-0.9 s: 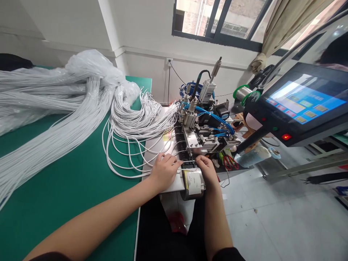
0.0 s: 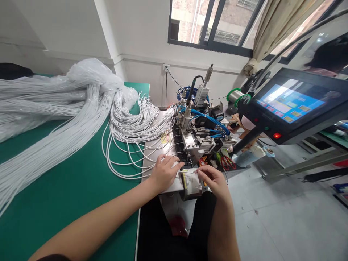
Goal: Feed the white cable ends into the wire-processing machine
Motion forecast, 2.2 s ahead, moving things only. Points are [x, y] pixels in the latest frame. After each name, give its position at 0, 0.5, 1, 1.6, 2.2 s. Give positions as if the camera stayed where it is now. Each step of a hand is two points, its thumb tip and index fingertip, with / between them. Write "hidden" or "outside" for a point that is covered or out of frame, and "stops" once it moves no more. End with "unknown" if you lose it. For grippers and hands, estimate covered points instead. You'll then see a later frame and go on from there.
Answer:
right hand: [199, 172]/[197, 173] [197, 163]/[198, 168] [195, 160]/[196, 164] stops

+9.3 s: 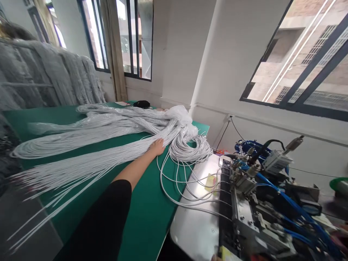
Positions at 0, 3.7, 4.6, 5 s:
bundle of white cables: [144, 150] [143, 163] [150, 155] [131, 166]
second bundle of white cables: [136, 149] [139, 162] [144, 154] [121, 165]
left hand: [165, 147]/[164, 142] [155, 166]/[143, 158] [162, 145]/[159, 142] [142, 165]/[133, 164]

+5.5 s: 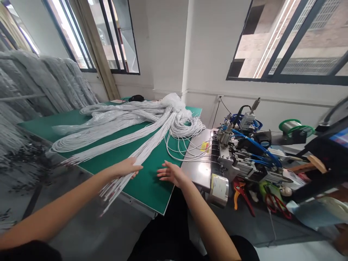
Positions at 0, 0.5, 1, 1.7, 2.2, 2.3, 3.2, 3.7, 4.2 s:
bundle of white cables: [146, 149] [181, 148] [187, 155] [192, 147] [192, 147] [190, 146] [189, 146] stops
second bundle of white cables: [140, 148] [151, 146] [150, 146] [175, 128] stops
left hand: [147, 168]/[143, 167] [148, 160]/[149, 151] [138, 162]/[140, 152] [190, 165]/[200, 161] [212, 175]/[218, 174] [211, 174]/[218, 173] [212, 172]/[217, 173] [209, 171]/[215, 171] [209, 171]/[214, 171]
right hand: [164, 159]/[162, 164] [176, 158]/[180, 161] [186, 172]/[187, 175] [200, 178]/[197, 179] [227, 185]/[222, 188] [229, 183]/[226, 185] [234, 175]/[229, 177] [228, 176]/[228, 181] [226, 174]/[228, 182]

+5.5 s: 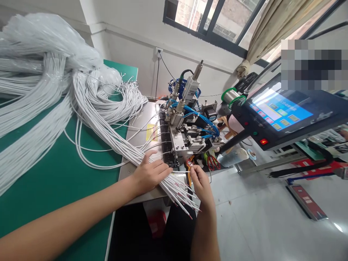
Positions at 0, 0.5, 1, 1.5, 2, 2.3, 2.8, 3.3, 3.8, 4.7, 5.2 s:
single white cable: [181, 172] [178, 172] [180, 173] [181, 173] [181, 174] hidden hidden hidden hidden [179, 166] [177, 165]
right hand: [191, 168]/[190, 174] [204, 158]/[209, 156] [206, 155]/[210, 152] [211, 156]/[213, 154] [211, 161]/[211, 157] [209, 159]/[210, 157] [210, 157]/[213, 156] [209, 159]/[213, 156] [210, 159]/[211, 156] [188, 165]/[186, 164] [188, 162]/[185, 161]

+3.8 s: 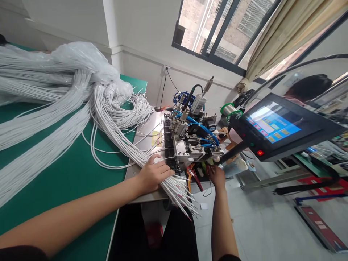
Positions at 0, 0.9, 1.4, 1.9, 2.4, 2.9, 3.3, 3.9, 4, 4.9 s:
single white cable: hidden hidden hidden hidden hidden hidden hidden [179, 181] [180, 176] [178, 170]
right hand: [210, 169]/[211, 166] [188, 170]/[186, 170] [189, 168]/[185, 167] [184, 170]/[184, 172] [182, 166]/[184, 173] [183, 167]/[185, 174] [194, 178]/[193, 183] [186, 184]/[186, 187] [188, 176]/[187, 179] [185, 168]/[185, 173]

